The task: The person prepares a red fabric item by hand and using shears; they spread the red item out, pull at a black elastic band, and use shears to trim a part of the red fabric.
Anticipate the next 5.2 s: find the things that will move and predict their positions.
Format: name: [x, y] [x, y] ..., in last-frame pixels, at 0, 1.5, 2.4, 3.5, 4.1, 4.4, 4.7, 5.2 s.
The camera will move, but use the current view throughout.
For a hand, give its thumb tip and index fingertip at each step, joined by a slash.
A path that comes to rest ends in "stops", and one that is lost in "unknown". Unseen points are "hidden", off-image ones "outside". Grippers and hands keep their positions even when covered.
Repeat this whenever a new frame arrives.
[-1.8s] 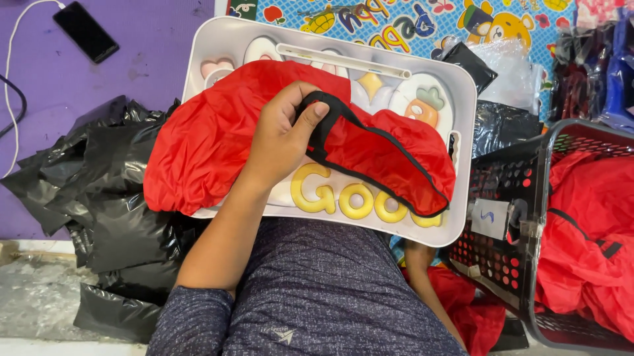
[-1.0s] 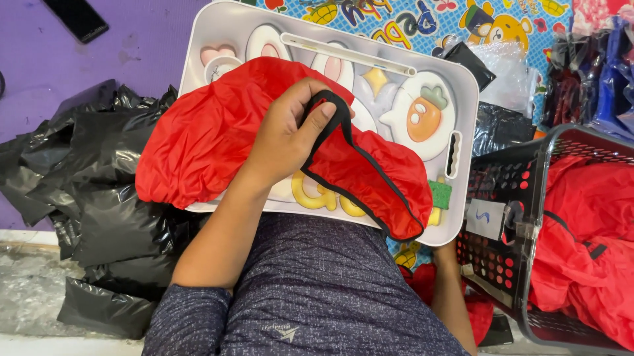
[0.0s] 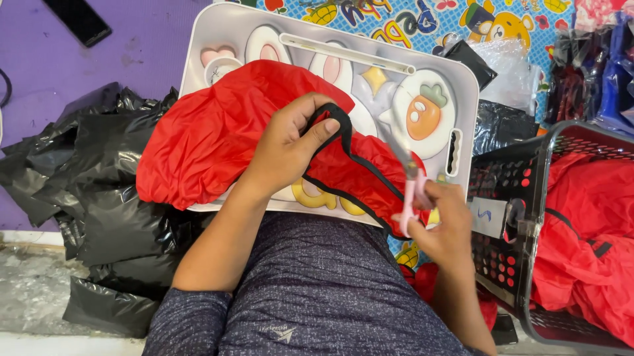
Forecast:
red fabric cover with black elastic trim: [248, 127] [233, 133] [228, 135] [232, 143] [228, 145] [229, 145] [227, 143] [227, 140]
pink-handled shears: [411, 172] [388, 174] [389, 173] [387, 174] [401, 170] [385, 173] stops
left hand: [338, 120]/[346, 115] [334, 137]/[339, 132] [327, 140]/[334, 132] [328, 128]/[338, 125] [330, 134]/[340, 128] [328, 133]/[338, 125] [328, 137]/[336, 129] [331, 145]/[332, 137]
right hand: [404, 212]/[422, 187] [395, 212]/[401, 191] [388, 213]/[399, 193] [394, 209]/[397, 192] [394, 207]/[402, 192] [392, 212]/[397, 193] [400, 208]/[402, 191] [400, 212]/[401, 193]

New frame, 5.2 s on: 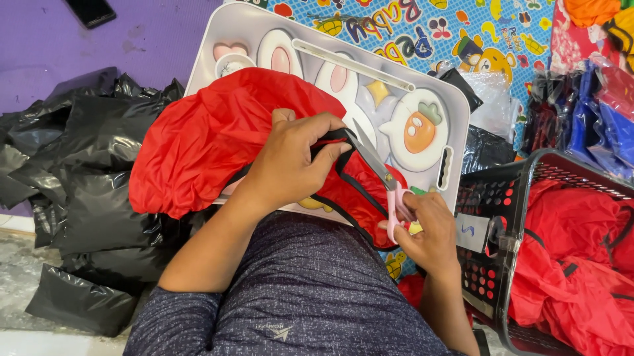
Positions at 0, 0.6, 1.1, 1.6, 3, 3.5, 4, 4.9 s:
red fabric cover with black elastic trim: [244, 133] [242, 134] [242, 134] [241, 137] [239, 136] [237, 137] [239, 134] [266, 124]
pink-handled shears: [389, 181] [393, 179] [383, 181] [399, 182] [388, 183] [388, 184] [405, 167] [406, 123]
left hand: [344, 147]/[346, 139] [340, 147]/[345, 140] [337, 147]/[344, 141] [337, 134]/[349, 131] [336, 146]/[342, 139] [335, 146]/[343, 142] [337, 147]/[343, 137] [352, 146]/[351, 164]
right hand: [396, 219]/[399, 201] [390, 218]/[396, 202] [390, 220]/[393, 202] [388, 221]/[402, 205] [396, 221]/[400, 204] [397, 221]/[400, 206] [394, 210]/[403, 196] [363, 160]/[391, 148]

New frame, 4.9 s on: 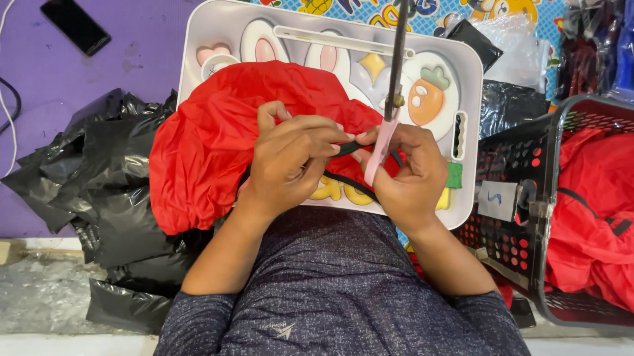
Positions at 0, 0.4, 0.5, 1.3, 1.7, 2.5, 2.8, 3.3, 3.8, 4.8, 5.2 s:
red fabric cover with black elastic trim: [243, 129] [242, 131] [234, 132] [213, 134] [211, 134] [207, 136] [211, 137] [206, 141] [206, 137] [210, 160] [210, 159]
pink-handled shears: [394, 102] [415, 92] [405, 116] [391, 174] [394, 173] [394, 174] [407, 172] [390, 170] [412, 163] [375, 158] [396, 147]
left hand: [335, 138]/[337, 157] [330, 132]/[324, 150] [323, 126]/[313, 139] [298, 124]/[303, 149] [290, 130]/[297, 154] [288, 130]/[295, 152] [295, 121]/[291, 130] [288, 121]/[289, 137] [289, 122]/[291, 140] [303, 115]/[268, 105] [302, 112]/[279, 99]
right hand: [354, 149]/[382, 131] [368, 153]/[393, 134] [379, 183]/[402, 152] [408, 219]/[411, 199] [415, 220]/[417, 202] [418, 222]/[417, 203] [405, 219]/[424, 205] [410, 217]/[419, 198] [413, 214]/[424, 200] [381, 211]/[391, 188] [392, 203]/[407, 180]

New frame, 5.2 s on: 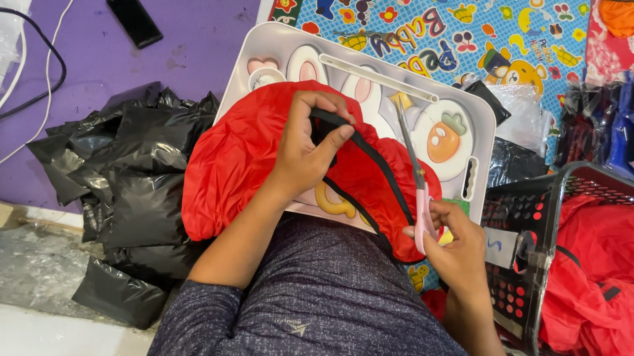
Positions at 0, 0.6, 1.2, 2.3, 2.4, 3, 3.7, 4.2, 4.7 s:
red fabric cover with black elastic trim: [263, 153] [281, 147] [285, 147] [287, 144] [286, 144] [284, 145] [296, 145] [301, 138] [305, 138]
pink-handled shears: [419, 176] [414, 139] [434, 148] [421, 187] [421, 188] [421, 190] [466, 139] [477, 130] [474, 136]
left hand: [352, 127]/[335, 112] [362, 111]/[363, 100] [368, 120]/[363, 104] [366, 149]/[383, 142] [365, 150]/[383, 144] [364, 151]/[384, 144] [401, 159]/[394, 141] [363, 142]/[378, 141] [394, 155]/[401, 151]
right hand: [408, 227]/[425, 207] [387, 196]/[405, 173] [404, 204]/[423, 180] [442, 233]/[448, 215] [436, 232]/[448, 214] [444, 233]/[447, 216] [408, 185]/[445, 166] [414, 161]/[443, 154] [407, 168]/[435, 160]

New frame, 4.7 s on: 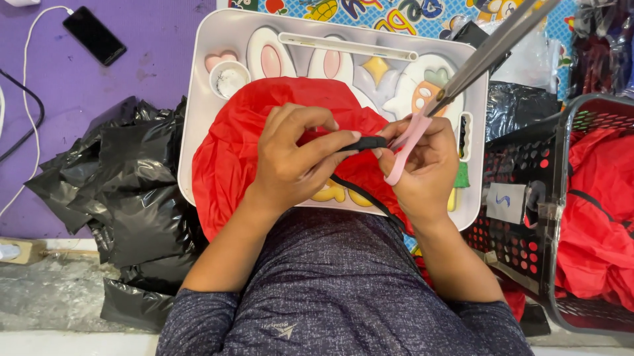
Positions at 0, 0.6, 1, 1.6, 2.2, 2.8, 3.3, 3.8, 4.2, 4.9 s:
red fabric cover with black elastic trim: [254, 138] [262, 142] [262, 146] [260, 147] [253, 150] [251, 150] [250, 152] [245, 140] [322, 114] [320, 122]
pink-handled shears: [441, 99] [414, 80] [393, 73] [416, 76] [409, 165] [410, 163] [411, 168] [439, 113] [426, 102] [420, 100]
left hand: [349, 139]/[354, 134] [344, 135]/[352, 142] [343, 120]/[349, 137] [350, 135]/[340, 112] [346, 136]/[335, 110] [345, 140]/[335, 114] [342, 139]/[333, 115] [341, 142]/[343, 118] [341, 133]/[349, 133] [296, 123]/[299, 140]
right hand: [374, 147]/[404, 133] [375, 148]/[391, 131] [367, 145]/[377, 130] [377, 146]/[395, 124] [422, 210]/[430, 186] [429, 204]/[431, 186] [433, 207]/[434, 189] [448, 167]/[454, 147] [439, 142]/[449, 131] [418, 128]/[412, 129]

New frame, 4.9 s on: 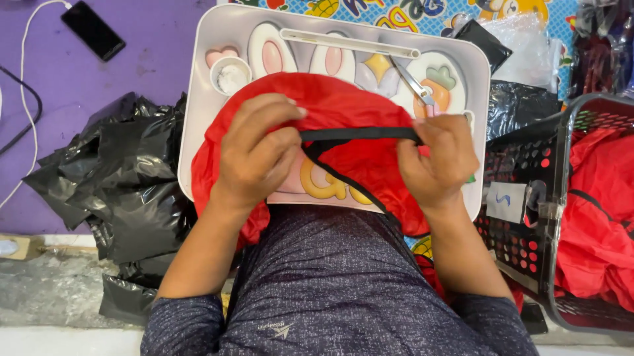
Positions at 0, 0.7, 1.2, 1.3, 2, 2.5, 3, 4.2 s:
red fabric cover with black elastic trim: [322, 119] [303, 116] [317, 124] [319, 121] [312, 112] [312, 142] [313, 143] [330, 123]
left hand: [298, 119]/[301, 136] [255, 120]/[251, 144] [310, 143]/[288, 164] [310, 144]/[290, 161] [261, 132]/[265, 139] [226, 131]/[233, 141] [217, 134]/[227, 141] [271, 144]/[266, 149]
right hand: [420, 125]/[415, 126] [425, 142]/[431, 141] [323, 176]/[340, 163] [345, 153]/[348, 152] [405, 139]/[407, 137] [416, 139]/[412, 141] [431, 143]/[428, 146] [421, 142]/[417, 145]

